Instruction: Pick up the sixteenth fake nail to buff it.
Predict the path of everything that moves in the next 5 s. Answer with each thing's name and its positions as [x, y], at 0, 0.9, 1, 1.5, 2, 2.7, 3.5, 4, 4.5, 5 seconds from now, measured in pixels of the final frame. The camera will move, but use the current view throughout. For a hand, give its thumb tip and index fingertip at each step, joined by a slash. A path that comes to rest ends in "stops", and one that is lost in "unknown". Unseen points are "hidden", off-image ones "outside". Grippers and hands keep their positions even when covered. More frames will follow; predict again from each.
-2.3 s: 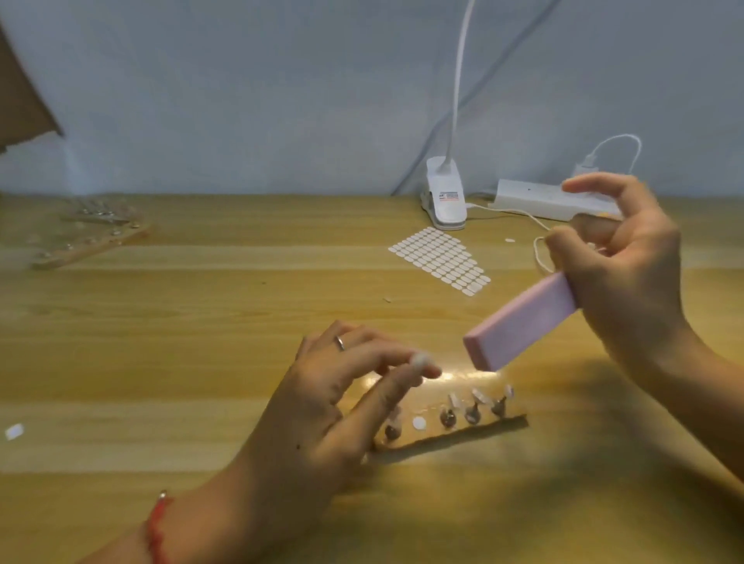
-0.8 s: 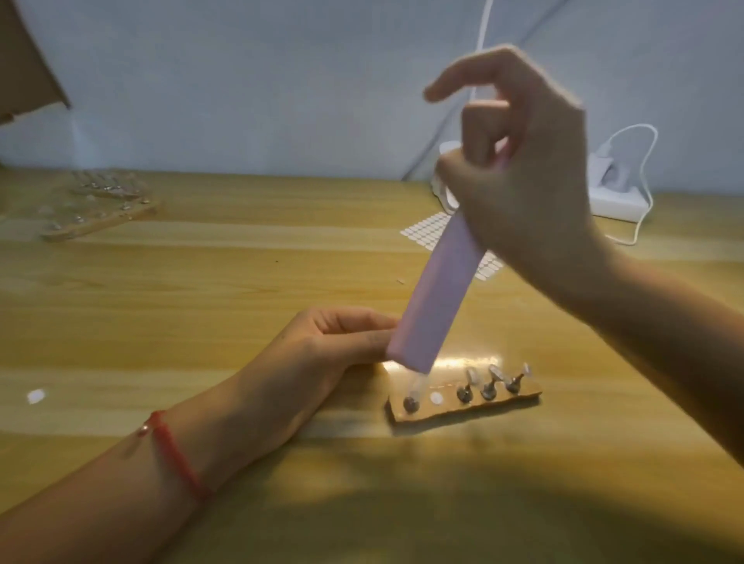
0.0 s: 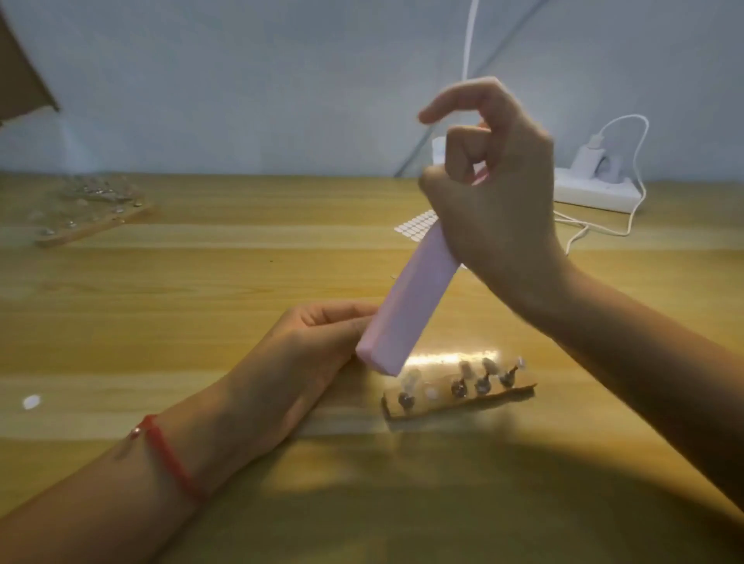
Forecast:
pink nail buffer block: [431, 270] [410, 333] [402, 343] [530, 205] [487, 289] [525, 231] [479, 273] [428, 361] [438, 345] [469, 280]
fake nail on metal holder: hidden hidden hidden [405, 307] [406, 310] [418, 321] [413, 329] [412, 331] [416, 329] hidden
left hand: [401, 338]/[415, 338] [400, 332]/[414, 332] [401, 329]/[419, 330] [408, 329]/[414, 315] [411, 334]/[415, 317] [418, 341]/[426, 332] [401, 344]/[422, 349] [415, 352]/[429, 343] [405, 343]/[421, 344] [405, 340]/[425, 342]
right hand: [430, 194]/[407, 129] [407, 220]/[441, 215] [399, 244]/[428, 247] [558, 142]/[582, 149] [497, 188]/[531, 200] [558, 118]/[589, 142] [499, 170]/[520, 186] [424, 246]/[455, 255] [436, 238]/[464, 243] [475, 197]/[503, 201]

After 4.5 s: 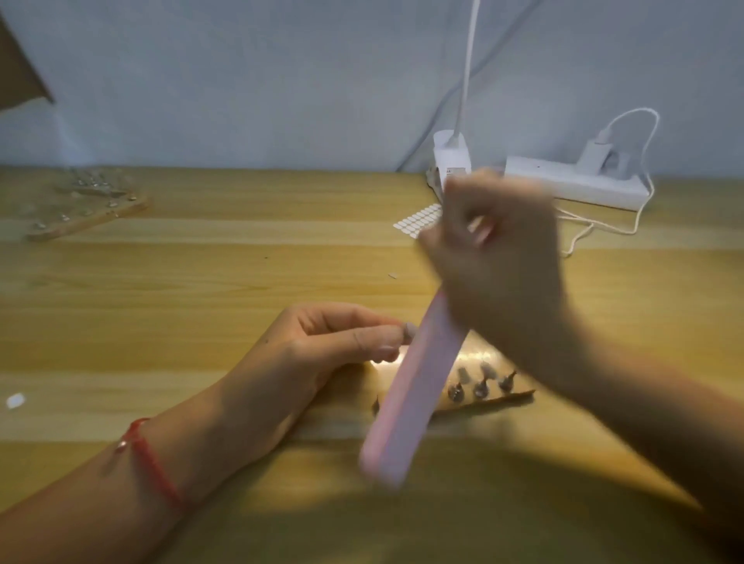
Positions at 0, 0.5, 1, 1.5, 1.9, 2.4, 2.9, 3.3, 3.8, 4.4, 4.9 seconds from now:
pink nail buffer block: [434, 349] [467, 281] [430, 340] [413, 389] [463, 284] [433, 341] [408, 417] [450, 301] [419, 367] [440, 335] [406, 385]
left hand: [397, 347]/[416, 348] [397, 345]/[419, 345] [403, 351]/[424, 351] [425, 362]/[431, 344] [402, 346]/[423, 336] [403, 346]/[427, 340] [419, 365]/[433, 352] [400, 343]/[425, 341] [413, 360]/[427, 345] [418, 364]/[429, 354] [408, 351]/[430, 354]
right hand: [433, 236]/[461, 242] [475, 194]/[504, 198] [434, 230]/[469, 237] [413, 260]/[449, 271] [470, 196]/[495, 203] [434, 234]/[466, 241] [400, 276]/[430, 289] [454, 205]/[485, 215] [419, 252]/[448, 260] [443, 231]/[476, 243] [407, 258]/[439, 264]

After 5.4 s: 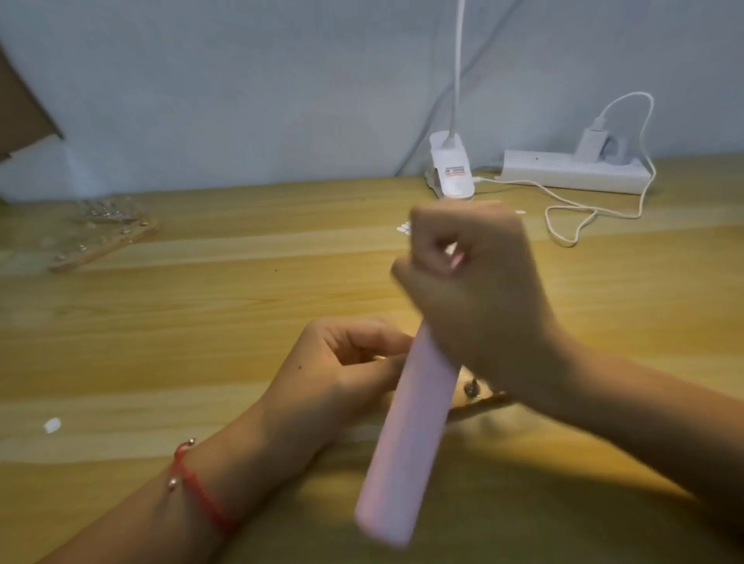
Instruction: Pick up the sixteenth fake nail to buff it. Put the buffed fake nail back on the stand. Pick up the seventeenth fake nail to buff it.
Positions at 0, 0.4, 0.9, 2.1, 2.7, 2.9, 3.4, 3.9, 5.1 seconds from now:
pink nail buffer block: [424, 390] [432, 352] [409, 420] [614, 318] [612, 319] [613, 320] [610, 324] [547, 344] [425, 403]
fake nail on metal holder: hidden hidden hidden [449, 358] [452, 384] [428, 389] [417, 396] hidden hidden
fake nail on metal holder: [472, 385] [472, 385] [472, 385] [472, 385] [472, 385] [453, 388] [456, 407] [479, 366] hidden
wooden nail display stand: [468, 392] [468, 392] [468, 392] [468, 392] [468, 392] [456, 396] [448, 397] [467, 398] [467, 398]
left hand: [434, 366]/[452, 370] [420, 346]/[439, 347] [449, 377]/[442, 355] [468, 373]/[458, 355] [482, 404]/[454, 383] [461, 415]/[459, 367] [467, 400]/[452, 401] [476, 367]/[493, 345] [433, 335]/[453, 317]
right hand: [407, 255]/[446, 257] [426, 242]/[457, 247] [399, 282]/[433, 295] [570, 269]/[610, 284] [572, 269]/[616, 282] [571, 270]/[616, 283] [573, 271]/[617, 282] [496, 256]/[562, 258] [411, 275]/[447, 279]

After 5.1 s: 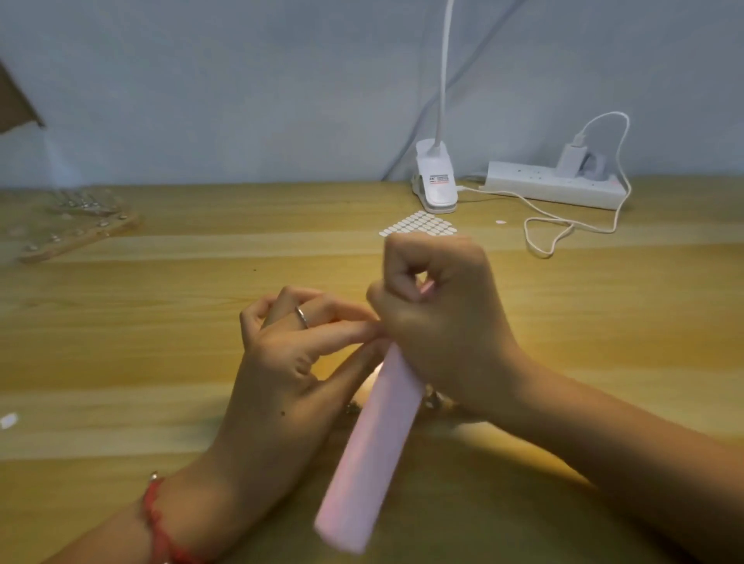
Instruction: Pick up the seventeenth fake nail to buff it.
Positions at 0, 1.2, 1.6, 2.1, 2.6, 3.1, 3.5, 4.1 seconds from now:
pink nail buffer block: [389, 407] [387, 402] [404, 364] [385, 419] [410, 372] [425, 333] [399, 376] [427, 342]
left hand: [399, 340]/[419, 323] [401, 352]/[419, 327] [408, 355]/[413, 306] [403, 350]/[414, 319] [400, 342]/[411, 318] [409, 348]/[409, 320] [402, 334]/[398, 314] [404, 353]/[423, 327]
right hand: [384, 280]/[415, 286] [380, 282]/[409, 287] [401, 255]/[432, 256] [380, 287]/[418, 292] [401, 265]/[439, 271] [420, 240]/[455, 254] [393, 258]/[430, 274] [419, 235]/[458, 247]

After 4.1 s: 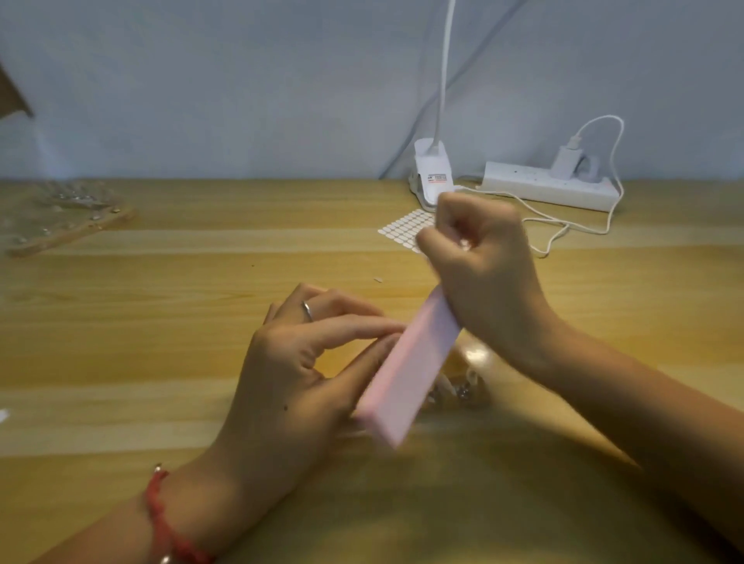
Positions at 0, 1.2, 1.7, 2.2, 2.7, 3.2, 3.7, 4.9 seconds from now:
pink nail buffer block: [428, 337] [425, 321] [392, 385] [387, 393] [415, 347] [393, 399] [401, 380] [399, 386]
left hand: [408, 347]/[427, 321] [402, 342]/[409, 312] [412, 337]/[408, 312] [410, 348]/[408, 312] [418, 334]/[406, 318] [406, 334]/[402, 314] [401, 334]/[407, 321] [406, 332]/[398, 320]
right hand: [421, 231]/[460, 243] [408, 234]/[438, 263] [367, 231]/[395, 297] [371, 240]/[384, 295] [401, 241]/[406, 285] [365, 237]/[377, 292] [382, 232]/[392, 287] [377, 245]/[400, 295]

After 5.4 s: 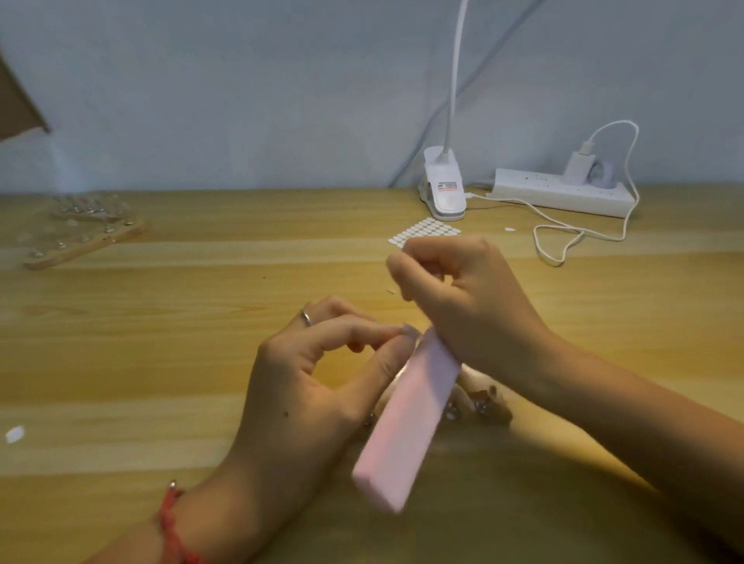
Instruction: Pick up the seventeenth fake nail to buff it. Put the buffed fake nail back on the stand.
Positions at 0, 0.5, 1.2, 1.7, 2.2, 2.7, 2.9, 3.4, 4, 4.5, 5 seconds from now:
pink nail buffer block: [427, 378] [417, 429] [416, 413] [413, 419] [430, 362] [459, 318] [425, 330] [405, 331] stops
fake nail on metal holder: [410, 333] [411, 336] [415, 337] [414, 337] [395, 317] [377, 296] [369, 292] [375, 296] [432, 376] [424, 417] [422, 418]
left hand: [424, 345]/[412, 346] [429, 347]/[416, 349] [430, 352]/[422, 345] [430, 351]/[426, 339] [441, 378]/[439, 340] [391, 308]/[390, 302] [371, 304]/[381, 290] [371, 326]/[337, 297] [359, 293]/[337, 285] [336, 304]/[332, 291] [343, 311]/[335, 289]
right hand: [387, 252]/[412, 298] [374, 267]/[398, 314] [377, 262]/[400, 309] [377, 265]/[390, 303] [406, 242]/[408, 235] [456, 229]/[451, 223] [435, 254]/[428, 250] [387, 309]/[355, 270] [429, 382]/[397, 336] [417, 431]/[384, 360] [450, 444]/[389, 355]

